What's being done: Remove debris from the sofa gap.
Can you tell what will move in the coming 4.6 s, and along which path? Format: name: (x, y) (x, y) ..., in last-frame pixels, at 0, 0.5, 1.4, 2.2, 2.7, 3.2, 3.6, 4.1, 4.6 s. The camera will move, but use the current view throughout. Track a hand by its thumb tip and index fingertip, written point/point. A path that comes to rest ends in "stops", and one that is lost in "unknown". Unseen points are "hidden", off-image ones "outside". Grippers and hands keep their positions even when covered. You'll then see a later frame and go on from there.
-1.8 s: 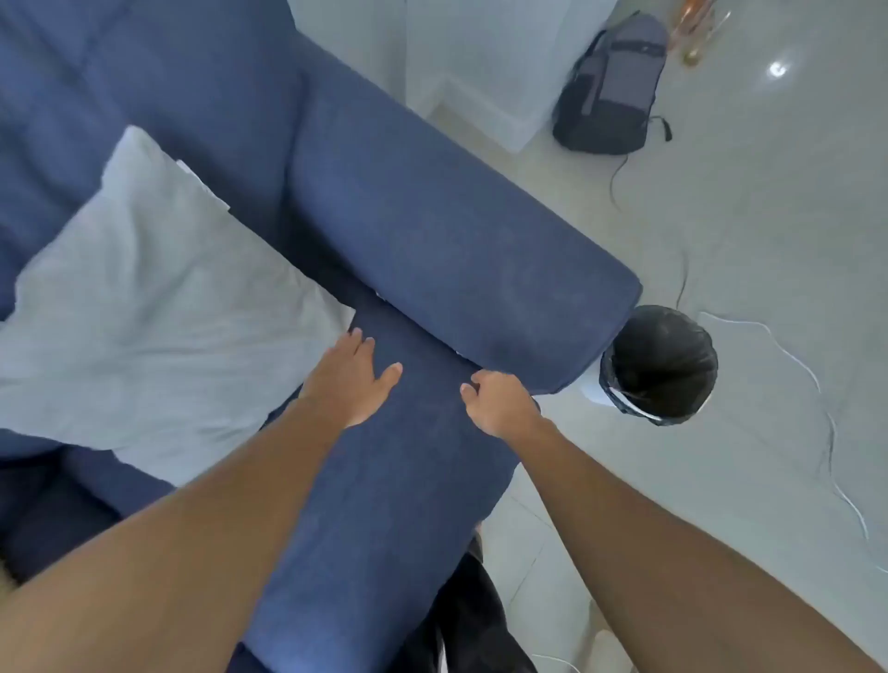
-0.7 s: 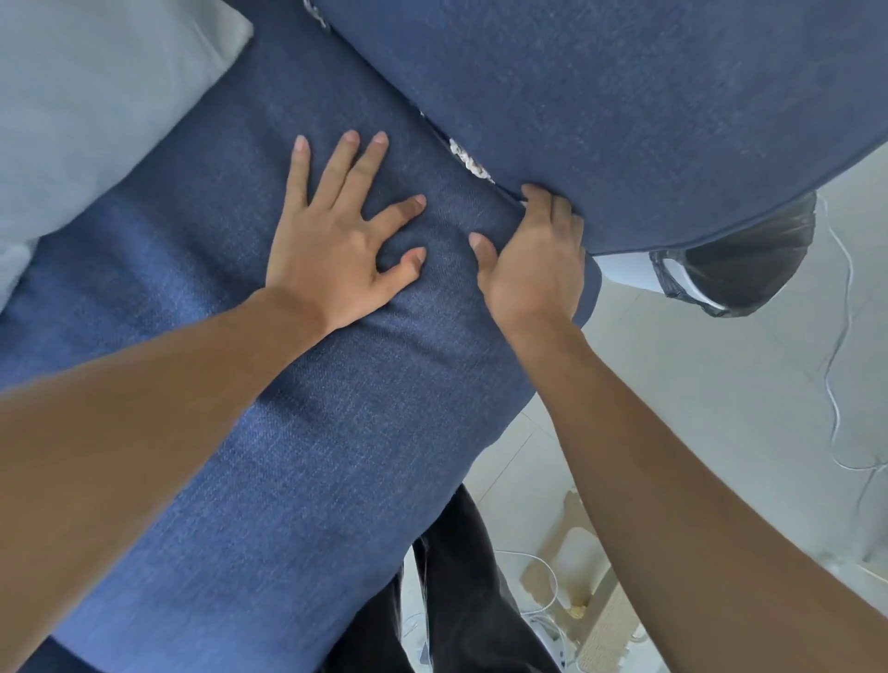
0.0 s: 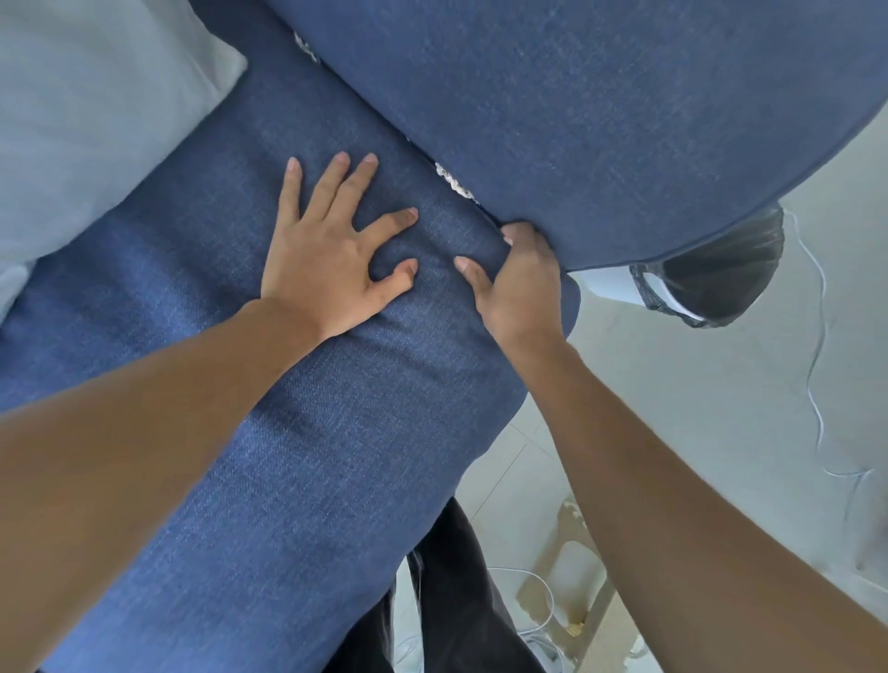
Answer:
crumpled white paper scraps: (454, 182) (460, 187) (386, 161) (284, 163) (286, 164) (286, 163) (307, 161) hidden hidden
small white paper wad: hidden hidden (522, 270) hidden hidden hidden (405, 148) (382, 149) (377, 152)
left hand: (413, 258)/(406, 206) (485, 203)/(423, 172) (389, 167)/(393, 151) (298, 183)/(315, 162) (301, 178)/(317, 159) (299, 175)/(316, 157) (292, 162)/(308, 135) (326, 61)/(278, 37) (296, 51)/(284, 56)
right hand: (462, 260)/(501, 241) (488, 290)/(498, 265) (520, 273)/(520, 260) (388, 209)/(406, 134) (386, 202)/(379, 103) (387, 174)/(356, 85) (384, 134)/(380, 132) (389, 170)/(388, 159) (384, 171)/(382, 163)

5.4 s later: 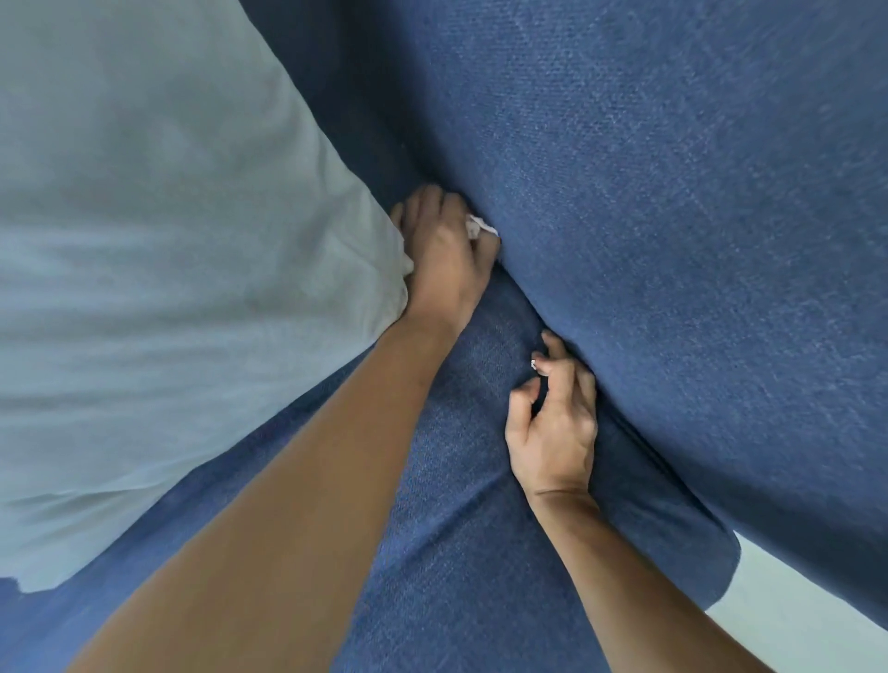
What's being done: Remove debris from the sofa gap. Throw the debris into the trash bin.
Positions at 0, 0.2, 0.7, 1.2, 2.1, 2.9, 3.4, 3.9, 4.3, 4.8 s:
crumpled white paper scraps: (477, 226) (453, 221) (430, 177) (444, 213) (480, 305) outside outside outside outside hidden
small white paper wad: (536, 365) (536, 364) (533, 359) (533, 360) (562, 380) outside outside outside outside hidden
left hand: (474, 232)/(459, 232) (430, 226)/(438, 201) (425, 177)/(389, 146) (402, 164)/(384, 149) (483, 280)/(462, 293) (743, 654)/outside outside outside outside/(815, 607) outside
right hand: (538, 378)/(536, 363) (540, 379)/(536, 364) (539, 378)/(534, 366) (540, 380)/(535, 366) (565, 374)/(562, 370) outside outside outside outside/(862, 580) (669, 566)/(627, 599)

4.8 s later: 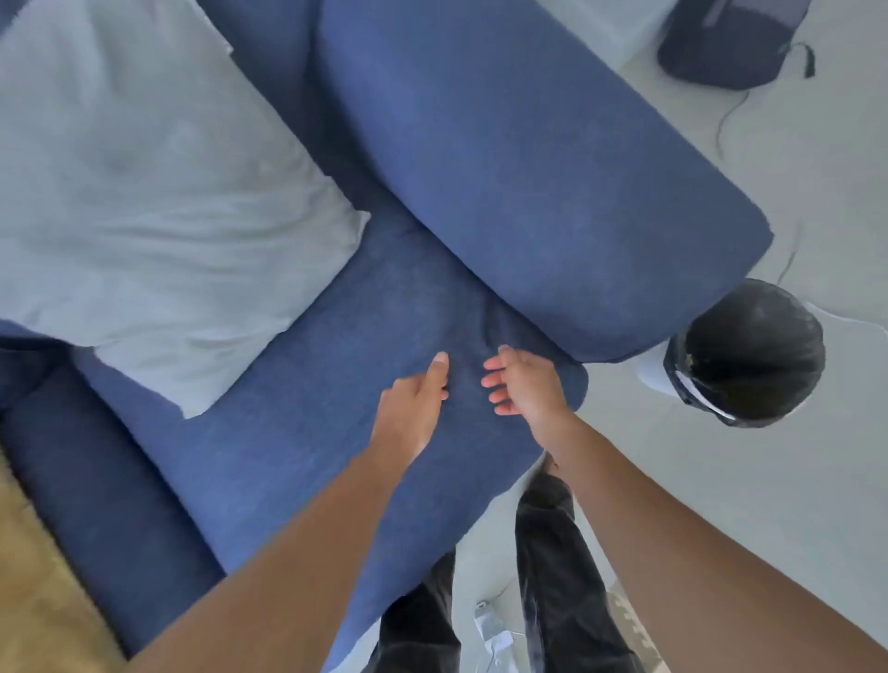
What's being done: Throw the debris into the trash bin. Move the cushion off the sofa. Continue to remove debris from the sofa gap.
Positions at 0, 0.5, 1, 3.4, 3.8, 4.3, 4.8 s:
light grey cushion: (153, 201) (153, 201) (136, 196) (95, 420) stops
left hand: (442, 350)/(457, 388) (128, 377)/(118, 401) (100, 288)/(95, 320) unknown
right hand: (503, 348)/(485, 369) (251, 257)/(329, 229) (201, 229)/(252, 169) unknown

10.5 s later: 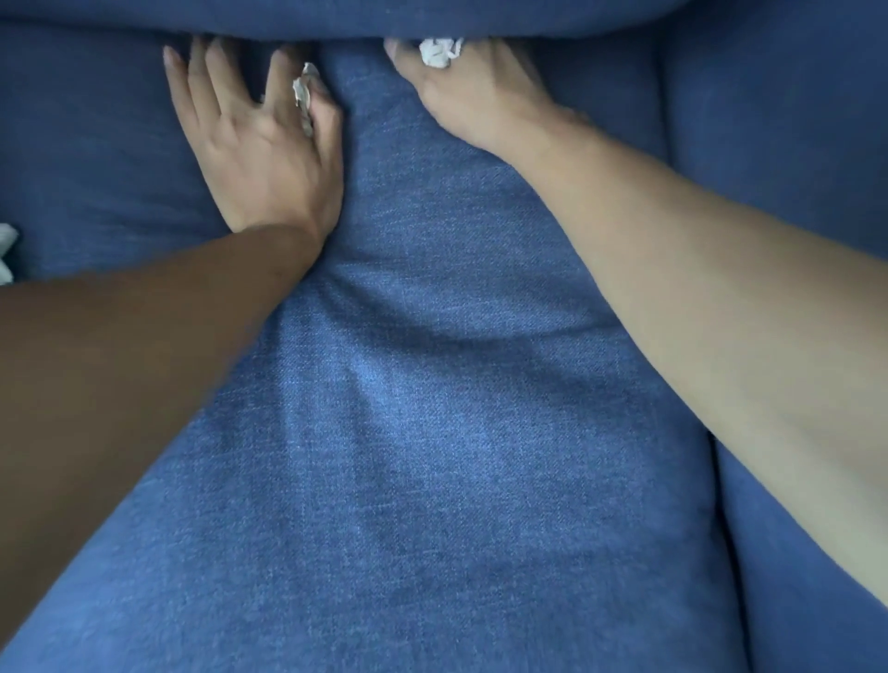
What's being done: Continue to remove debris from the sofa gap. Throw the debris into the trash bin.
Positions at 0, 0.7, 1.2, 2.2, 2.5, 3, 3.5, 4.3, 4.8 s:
shredded white paper scraps: (304, 94) (334, 161) (331, 162) outside outside outside outside outside hidden
crumpled white tissue bunch: (440, 51) (504, 192) (501, 127) outside outside outside outside outside hidden
left hand: (292, 80)/(264, 70) (335, 144)/(336, 130) (334, 144)/(331, 124) outside outside outside outside outside outside
right hand: (395, 20)/(408, 47) (432, 179)/(530, 78) (494, 123)/(488, 109) outside outside outside outside outside outside

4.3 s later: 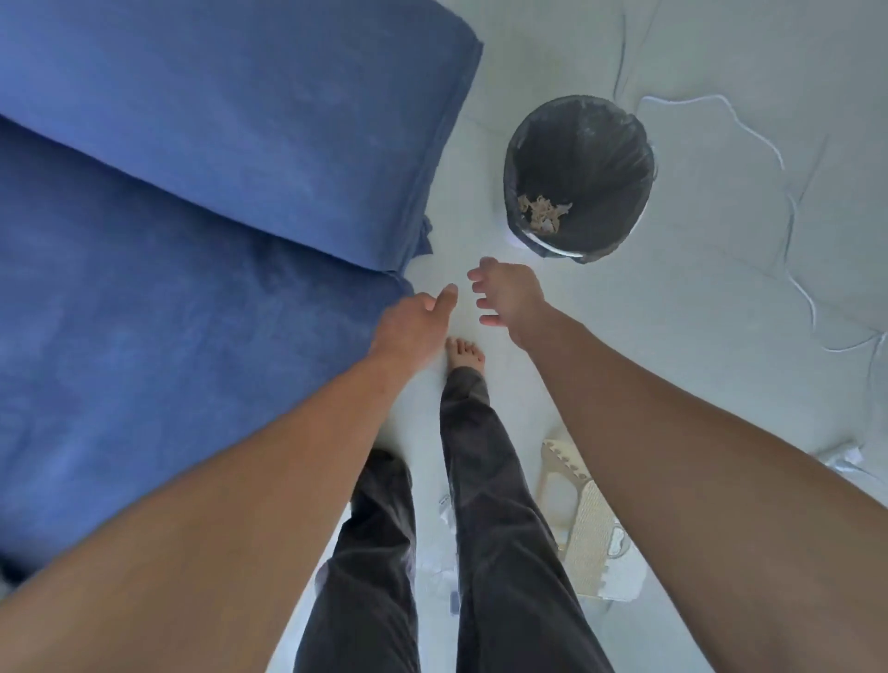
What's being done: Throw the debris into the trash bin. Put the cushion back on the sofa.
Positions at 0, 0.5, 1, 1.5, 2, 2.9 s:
light grey cushion: (14, 607) (14, 607) (14, 607) (5, 590) outside outside
left hand: (450, 283)/(441, 313) (19, 483)/(101, 488) outside outside outside outside
right hand: (479, 268)/(467, 281) (104, 399)/(96, 425) outside outside outside outside

